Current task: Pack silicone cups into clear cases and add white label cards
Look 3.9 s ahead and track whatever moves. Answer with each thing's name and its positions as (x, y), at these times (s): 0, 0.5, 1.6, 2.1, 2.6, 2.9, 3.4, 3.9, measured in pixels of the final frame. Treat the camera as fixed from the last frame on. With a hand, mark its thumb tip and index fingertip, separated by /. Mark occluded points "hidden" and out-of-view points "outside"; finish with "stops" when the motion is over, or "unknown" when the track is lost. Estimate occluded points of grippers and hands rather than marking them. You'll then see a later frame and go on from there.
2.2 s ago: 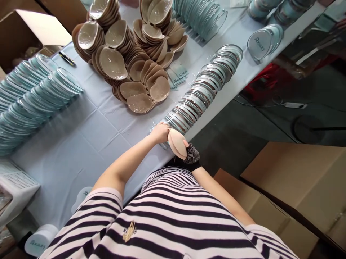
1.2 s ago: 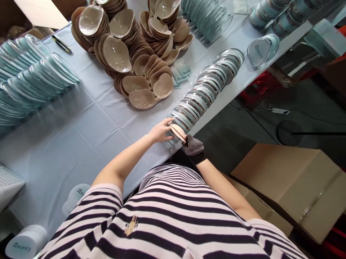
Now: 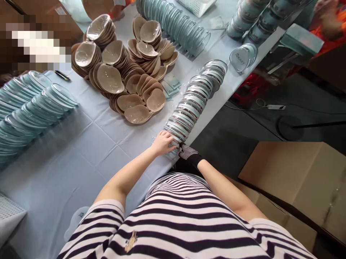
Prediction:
beige silicone cup pair: (147, 108) (147, 108) (148, 108) (148, 106) (175, 121) (178, 140) (176, 153) (184, 157)
left hand: (175, 147)/(173, 142) (174, 142)/(169, 136) (160, 118)/(153, 110) (149, 108)/(146, 104) (167, 111)/(170, 116) (170, 134)/(172, 139) (173, 152)/(176, 157) (180, 149)/(179, 155)
right hand: (178, 152)/(176, 146) (182, 148)/(178, 145) (161, 95)/(159, 89) (153, 89)/(151, 92) (168, 112)/(168, 114) (173, 129)/(173, 132) (166, 136)/(166, 139) (179, 148)/(177, 148)

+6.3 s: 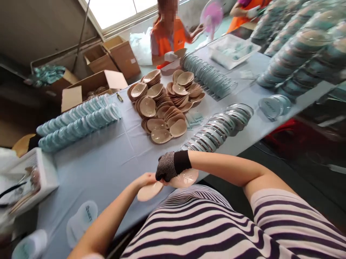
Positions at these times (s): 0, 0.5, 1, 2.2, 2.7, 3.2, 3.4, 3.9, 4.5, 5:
beige silicone cup pair: (168, 184) (177, 189) (180, 168) (165, 162) (155, 181) (161, 171) (161, 163) (152, 168) (183, 178) (177, 178)
white label card: hidden hidden hidden (193, 115) (192, 107) (192, 97) (172, 136) (153, 173) (182, 182) hidden
left hand: (161, 179)/(158, 182) (169, 161)/(172, 163) (177, 167)/(181, 161) (162, 160)/(163, 157) (152, 179)/(150, 175) (159, 170)/(158, 167) (156, 160)/(157, 158) (147, 163)/(151, 161) (172, 175)/(174, 168) (171, 169)/(173, 168)
right hand: (165, 183)/(166, 184) (160, 189)/(151, 186) (177, 150)/(173, 149) (198, 110)/(197, 109) unknown

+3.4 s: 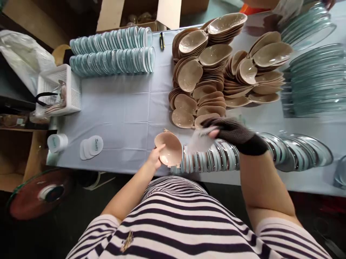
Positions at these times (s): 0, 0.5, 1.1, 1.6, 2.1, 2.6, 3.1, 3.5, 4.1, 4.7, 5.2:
beige silicone cup pair: (169, 149) (158, 151) (182, 176) (176, 170) (175, 170) (179, 163) (179, 164) hidden hidden hidden hidden
white label card: (200, 140) (157, 156) (178, 180) hidden hidden hidden hidden hidden hidden hidden hidden
left hand: (165, 144)/(167, 142) (156, 144)/(160, 142) (173, 170)/(178, 163) (174, 158)/(177, 158) (172, 161)/(179, 153) (172, 161)/(182, 155) (174, 162)/(180, 160) (172, 167)/(179, 161) (172, 166)/(179, 159) (172, 162)/(177, 156) (179, 167)/(189, 154)
right hand: (207, 130)/(205, 127) (162, 153)/(172, 139) (186, 184)/(185, 181) (174, 177)/(182, 171) (174, 175)/(180, 168) (179, 167)/(183, 165) (179, 169)/(179, 168) (179, 168)/(178, 167) (177, 168)/(176, 164) (173, 165)/(182, 163) (207, 166)/(220, 163)

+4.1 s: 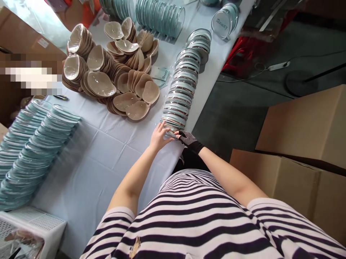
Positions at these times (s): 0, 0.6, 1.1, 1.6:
stack of filled clear cases: (176, 112) (177, 111) (178, 112) (189, 110)
left hand: (173, 139)/(170, 129) (170, 136)/(166, 130) (176, 132)/(170, 119) (193, 134)/(182, 123)
right hand: (176, 135)/(173, 135) (172, 137)/(174, 129) (182, 107)/(184, 97) (181, 89)/(181, 82)

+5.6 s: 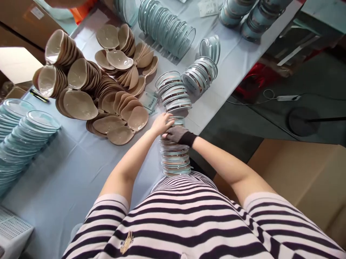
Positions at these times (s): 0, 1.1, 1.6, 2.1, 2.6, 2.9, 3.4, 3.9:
stack of filled clear cases: (175, 147) (173, 146) (173, 146) (173, 143) (170, 139) (166, 138) stops
left hand: (173, 122)/(173, 117) (170, 123)/(171, 115) (175, 125)/(175, 116) (175, 126)/(174, 116) (170, 169)/(174, 158) (173, 174)/(177, 163) (175, 175)/(177, 161) (175, 174)/(175, 167)

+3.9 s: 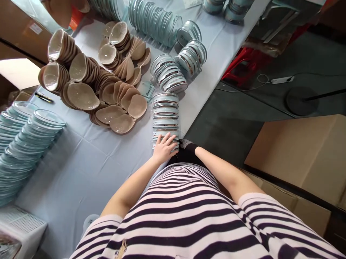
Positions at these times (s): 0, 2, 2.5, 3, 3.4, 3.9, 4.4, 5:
stack of filled clear cases: (165, 122) (161, 128) (127, 158) (134, 150) stops
stack of filled clear cases: (179, 68) (179, 68) (179, 68) (179, 69) (181, 72) (187, 86) (189, 88) (192, 89)
left hand: (178, 152)/(177, 146) (147, 149)/(159, 146) unknown
right hand: (177, 144)/(173, 143) (167, 101)/(170, 99) (134, 174)/(126, 168) (184, 66)/(185, 53) (189, 69)/(187, 53) (190, 70)/(179, 61) (175, 69)/(166, 59) (173, 64)/(167, 60)

